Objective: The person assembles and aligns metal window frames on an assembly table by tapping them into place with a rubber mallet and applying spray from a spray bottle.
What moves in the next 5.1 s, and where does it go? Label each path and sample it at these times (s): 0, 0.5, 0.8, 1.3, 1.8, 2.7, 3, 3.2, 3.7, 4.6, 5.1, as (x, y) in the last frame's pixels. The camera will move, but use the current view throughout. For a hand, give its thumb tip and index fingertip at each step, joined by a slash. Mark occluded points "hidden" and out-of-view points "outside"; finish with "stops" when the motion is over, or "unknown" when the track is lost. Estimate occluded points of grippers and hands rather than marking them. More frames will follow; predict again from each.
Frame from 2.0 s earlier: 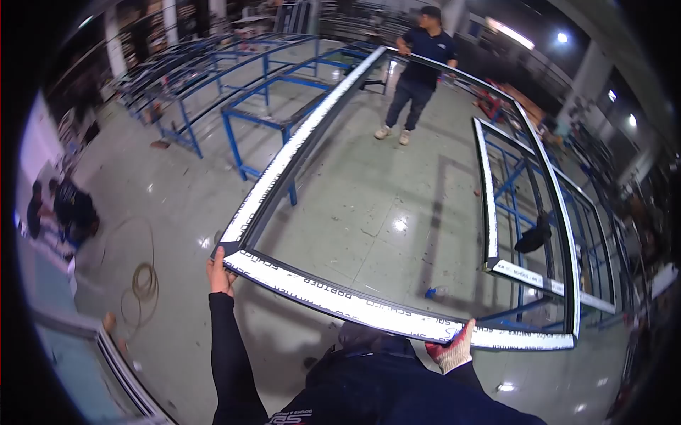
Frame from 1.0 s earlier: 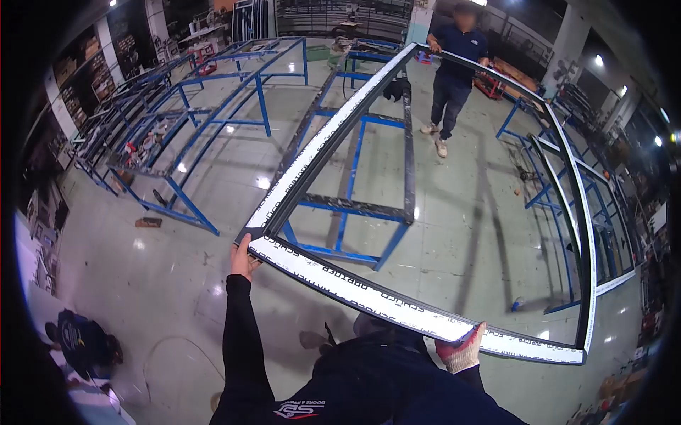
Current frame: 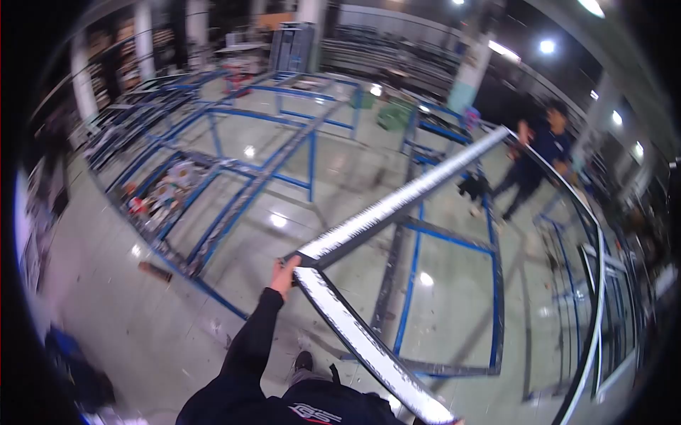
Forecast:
large window frame with white tape: (468, 271) (479, 270) (495, 258) (497, 247) (478, 224) (463, 223) (459, 221) (459, 219) (457, 219) (459, 217) (463, 210)
left hand: (296, 258)/(290, 258) (294, 263)/(289, 262) (296, 287)/(295, 286) (314, 298)/(310, 297) (304, 275)/(299, 279) (305, 280)/(294, 284) (306, 281)/(294, 284) (306, 280)/(295, 284) (306, 279)/(297, 282) (305, 279)/(298, 282) (307, 277)/(307, 282)
right hand: (464, 416)/(445, 402) (473, 406)/(453, 390) (489, 392)/(470, 380) (505, 362)/(487, 356) (483, 330)/(467, 328) (468, 333)/(455, 332) (464, 333)/(451, 331) (463, 332)/(450, 330) (464, 329)/(449, 331) (464, 327)/(449, 330) (478, 318)/(461, 325)

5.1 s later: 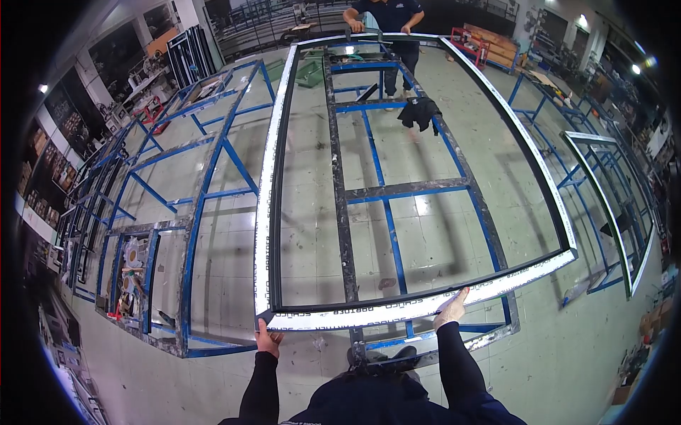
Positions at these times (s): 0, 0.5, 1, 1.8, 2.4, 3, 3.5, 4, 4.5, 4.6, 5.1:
large window frame with white tape: (392, 170) (398, 167) (428, 184) (518, 203) (543, 198) (538, 180) (528, 233) stops
clear spray bottle with blue trigger: hidden hidden (568, 297) (568, 297) (568, 297) (568, 297) (568, 297) (568, 297) (567, 296) (567, 296) (552, 277)
left hand: (260, 319)/(266, 320) (260, 308)/(265, 308) (250, 300)/(260, 304) (506, 286)/(500, 269) (559, 241)/(549, 240) (555, 236)/(550, 237) (546, 237)/(539, 235) (520, 256)/(511, 256) (527, 291)/(522, 291) (526, 291)/(521, 291) (546, 278)/(540, 282)
right hand: (468, 287)/(453, 296) (466, 273)/(450, 282) (451, 278)/(439, 284) outside (556, 363)/(551, 368) (590, 289)/(587, 294) (597, 297)/(594, 304) (571, 284)/(571, 287) (560, 301)/(561, 300) (560, 300)/(561, 298) (558, 272)/(555, 273)

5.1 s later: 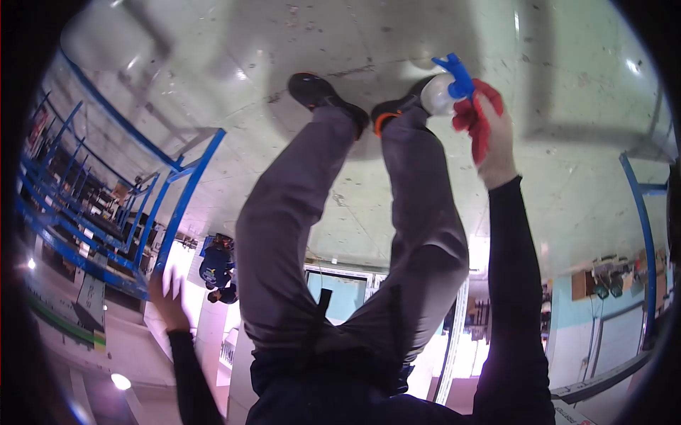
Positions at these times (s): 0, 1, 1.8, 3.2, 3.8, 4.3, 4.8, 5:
clear spray bottle with blue trigger: (447, 87) (470, 186) (319, 333) hidden hidden hidden hidden hidden
left hand: (156, 281)/(156, 269) (439, 290)/(446, 247) (370, 281)/(364, 254) (360, 292)/(345, 249) (336, 296)/(325, 254) (335, 331)/(337, 299) (157, 317)/(195, 291) (181, 349)/(205, 321)
right hand: (481, 92)/(470, 83) (454, 184)/(506, 154) (214, 396)/(216, 422) unknown

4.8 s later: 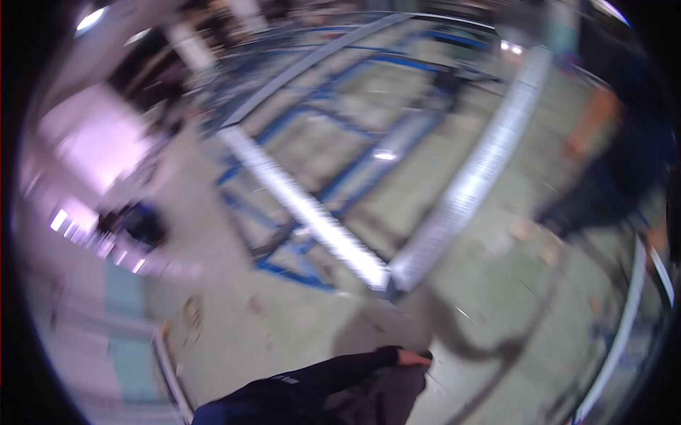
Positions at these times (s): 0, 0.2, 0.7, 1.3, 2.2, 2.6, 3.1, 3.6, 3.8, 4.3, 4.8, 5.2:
clear spray bottle with blue trigger: outside outside outside outside outside outside (602, 257) (585, 128) (584, 106) (586, 67) (582, 53) (579, 48)
left hand: (430, 360)/(423, 368) (431, 374)/(426, 376) (427, 384)/(428, 385) (429, 390)/(426, 382) (427, 397)/(418, 392) (537, 295)/(524, 287) (470, 225)/(448, 203) (520, 108)/(518, 108) (548, 92)/(545, 93) (548, 69)/(539, 63) (546, 52)/(540, 53) (545, 44)/(541, 52)
right hand: (573, 418)/(583, 414) outside/(580, 424) outside outside/(581, 424) outside (556, 418)/(563, 418) (605, 245)/(615, 229) (582, 120)/(588, 117) (582, 100)/(587, 99) (584, 64)/(587, 62) (581, 51)/(582, 49) (576, 46)/(576, 44)

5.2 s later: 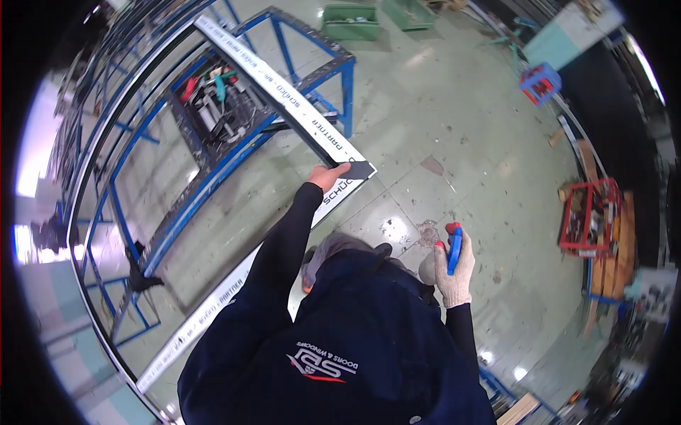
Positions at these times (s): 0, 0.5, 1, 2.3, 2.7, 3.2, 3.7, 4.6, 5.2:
clear spray bottle with blue trigger: (442, 260) (407, 185) (388, 144) (426, 172) (434, 203) (429, 202) (429, 202) (438, 182) (440, 169)
left hand: (350, 165)/(335, 174) (356, 164)/(328, 175) (363, 172)/(324, 167) (394, 183)/(376, 195) (458, 224)/(455, 231) (451, 228)/(451, 230) (451, 230)/(451, 231) (440, 225)/(437, 233) (437, 222)/(434, 232)
right hand: (440, 246)/(458, 227) (401, 187)/(393, 167) (378, 147)/(363, 134) (417, 169)/(412, 163) (438, 204)/(424, 205) (438, 203)/(424, 207) (436, 203)/(423, 207) (441, 185)/(431, 177) (441, 171)/(431, 161)

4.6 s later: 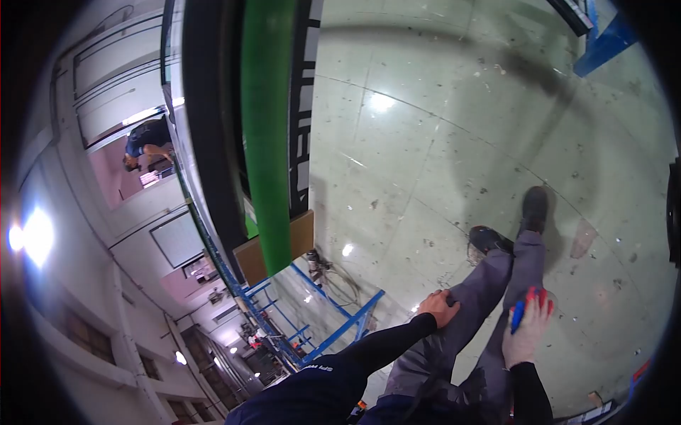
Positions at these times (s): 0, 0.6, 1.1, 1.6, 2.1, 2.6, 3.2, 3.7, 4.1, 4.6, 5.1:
large window frame with white tape: (255, 138) (255, 138) (255, 138) (255, 138) (255, 138) (255, 138) (255, 138) (255, 138) hidden outside outside
clear spray bottle with blue trigger: (521, 310) (547, 312) (550, 313) (551, 311) (551, 309) (545, 313) (545, 316) (594, 388) hidden hidden hidden
left hand: (458, 304)/(448, 297) (463, 298)/(451, 292) (467, 298)/(455, 289) (465, 295)/(453, 286) (464, 295)/(452, 286) (460, 297)/(449, 287) (460, 298)/(449, 288) (344, 292)/(373, 264) (180, 169)/(242, 142) (227, 232)/(278, 179) (235, 200)/(300, 194)
right hand: (517, 315)/(532, 295) (547, 309)/(564, 292) (549, 311)/(566, 293) (549, 307)/(566, 286) (545, 297)/(565, 282) (543, 308)/(561, 288) (542, 308)/(561, 292) (589, 385)/(623, 366) unknown

